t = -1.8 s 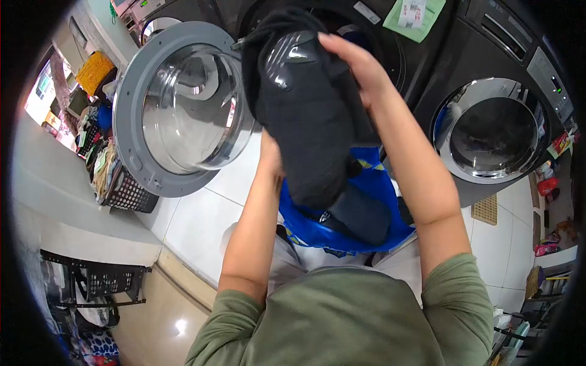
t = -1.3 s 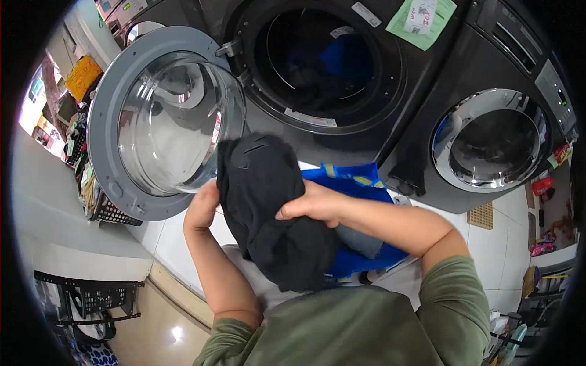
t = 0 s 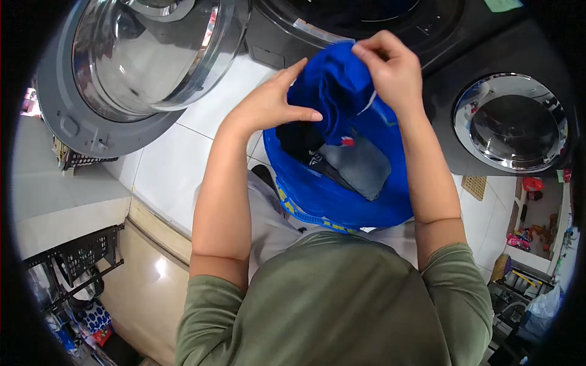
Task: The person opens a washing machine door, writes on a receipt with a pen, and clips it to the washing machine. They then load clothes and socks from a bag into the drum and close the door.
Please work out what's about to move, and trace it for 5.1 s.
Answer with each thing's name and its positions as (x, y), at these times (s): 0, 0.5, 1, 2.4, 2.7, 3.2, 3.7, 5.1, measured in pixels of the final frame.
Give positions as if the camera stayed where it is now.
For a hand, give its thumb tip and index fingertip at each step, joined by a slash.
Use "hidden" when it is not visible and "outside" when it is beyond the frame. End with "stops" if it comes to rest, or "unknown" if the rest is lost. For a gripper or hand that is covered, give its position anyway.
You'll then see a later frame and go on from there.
blue garment with red and white trim: (341, 91) (356, 106) outside stops
black shirt with white print: (300, 145) (300, 145) (300, 145) (387, 125) (388, 82) hidden hidden outside
grey-green elastic-waist trousers: (359, 167) (359, 167) (359, 167) (359, 167) (359, 167) (359, 167) (359, 167) (390, 160)
left hand: (314, 111)/(306, 66) (321, 82)/(334, 79) (249, 52)/(246, 43) (294, 74)/(291, 28) (324, 84)/(320, 58) (275, 51)/(271, 49) (311, 71)/(307, 66) (355, 81)/(350, 81)
right hand: (348, 60)/(352, 59) (361, 66)/(360, 58) outside (394, 34)/(387, 40) (457, 23)/outside outside (335, 168)/(329, 140) (403, 145)/(403, 131)

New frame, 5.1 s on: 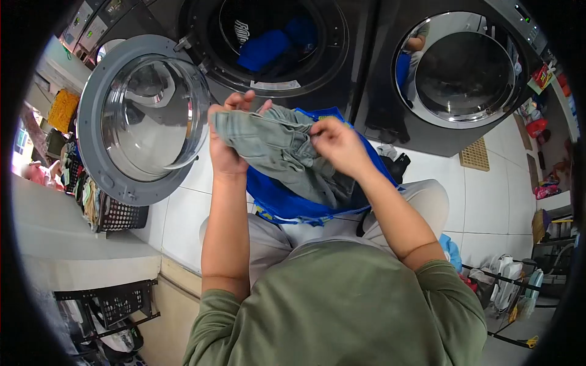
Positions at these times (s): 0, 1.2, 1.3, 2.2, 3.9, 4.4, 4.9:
grey-green elastic-waist trousers: (284, 151) (307, 147) (307, 150) (295, 176) hidden (254, 180) (216, 43)
left hand: (234, 117)/(230, 118) (311, 152)/(292, 156) (326, 169)/(307, 169) (277, 183)/(259, 170) unknown
right hand: (318, 141)/(315, 131) (293, 203)/(288, 180) (292, 205)/(288, 192) (326, 143)/(317, 132) unknown

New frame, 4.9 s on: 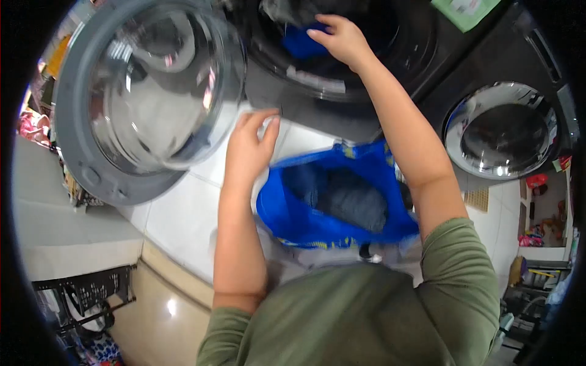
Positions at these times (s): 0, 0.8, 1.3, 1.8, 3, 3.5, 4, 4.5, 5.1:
grey-green elastic-waist trousers: (293, 11) (375, 29) stops
grey jeans with pale blue pockets: (355, 201) (348, 180) (387, 163) (389, 160) (369, 173) (341, 156) (352, 197) (188, 84) (303, 135)
blue bag with yellow-lettered handles: (334, 197) (341, 195) (368, 253) stops
left hand: (279, 123)/(276, 116) (293, 167)/(277, 151) (317, 151)/(299, 120) (334, 129)/(339, 118) (415, 134)/(402, 129) (383, 71)/(370, 71) (343, 157)/(332, 132) unknown
right hand: (312, 33)/(319, 23) (364, 180)/(360, 174) (441, 164)/(438, 145) (411, 158)/(407, 155) (377, 177)/(357, 184) (342, 210)/(341, 192) (388, 187)/(386, 176) (303, 189)/(314, 149) (329, 78)/outside

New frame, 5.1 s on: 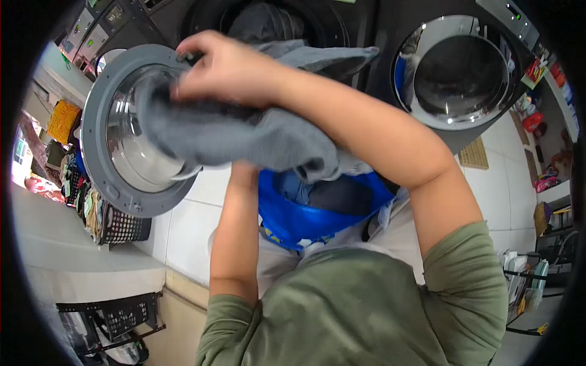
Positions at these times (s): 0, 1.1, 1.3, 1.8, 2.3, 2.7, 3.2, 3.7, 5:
grey jeans with pale blue pockets: (252, 133) (268, 27) (274, 28) stops
charcoal trousers: (339, 196) (339, 196) (339, 196) (339, 196) (339, 196) (331, 192) (334, 191) (341, 128) (322, 136)
blue bag with yellow-lettered handles: (320, 209) (320, 209) (320, 209) (321, 187) (309, 181) (305, 177) (296, 175) (309, 207) (309, 207)
left hand: (290, 145)/(263, 111) (252, 118)/(248, 112) (252, 118)/(248, 113) (274, 188)/(286, 170) (247, 162)/(261, 139) (249, 164)/(266, 138) (266, 154)/(270, 133) (260, 136)/(276, 132) (287, 109)/(278, 82)
right hand: (193, 89)/(186, 60) (279, 55)/(278, 51) (267, 88)/(254, 83) (246, 83)/(244, 77) (327, 205)/(332, 195) (328, 192)/(327, 182) (332, 173)/(329, 167) (398, 127)/(387, 104) (342, 75)/(345, 64)

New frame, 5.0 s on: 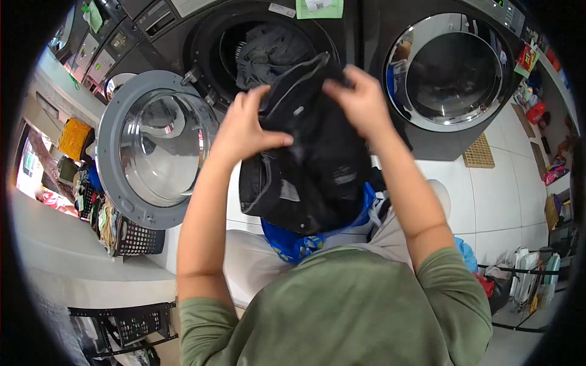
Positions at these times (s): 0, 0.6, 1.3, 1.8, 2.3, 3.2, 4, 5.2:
charcoal trousers: (307, 151) (296, 138) (292, 118) (259, 132) (276, 79) (283, 60) (286, 54) (286, 54)
blue denim jeans: hidden hidden hidden hidden hidden hidden (286, 191) (300, 148)
blue bag with yellow-lettered handles: (311, 233) (311, 233) (311, 233) (311, 233) (311, 233) (311, 233) (272, 177) (305, 211)
left hand: (278, 128)/(267, 104) (282, 76)/(277, 68) (252, 29)/(262, 34) outside unknown
right hand: (323, 92)/(327, 82) (290, 72)/(297, 48) (312, 118)/(303, 118) (208, 37)/outside unknown

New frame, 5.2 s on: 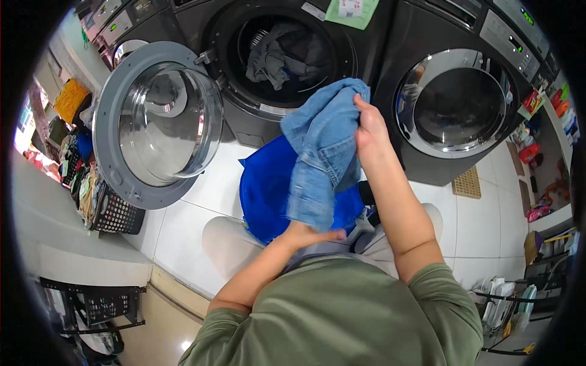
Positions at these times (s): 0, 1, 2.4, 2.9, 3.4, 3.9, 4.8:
blue denim jeans: (325, 146) (304, 151) (297, 154) (301, 170) (255, 93) (254, 50) (276, 40)
blue bag with yellow-lettered handles: (293, 192) (293, 192) (293, 192) (293, 192) (293, 192) (297, 181) (292, 208)
left hand: (337, 226)/(314, 180) (312, 96)/(296, 87) (312, 126)/(302, 115) (284, 128)/(268, 94) (258, 102)/(264, 87) (260, 156)/(248, 139) (229, 198)/(217, 195)
right hand: (356, 89)/(337, 93) (323, 96)/(332, 85) (300, 188)/(302, 178) (309, 152)/(302, 141) (287, 129)/(260, 60) (260, 50)/(250, 42) (427, 209)/(430, 197)

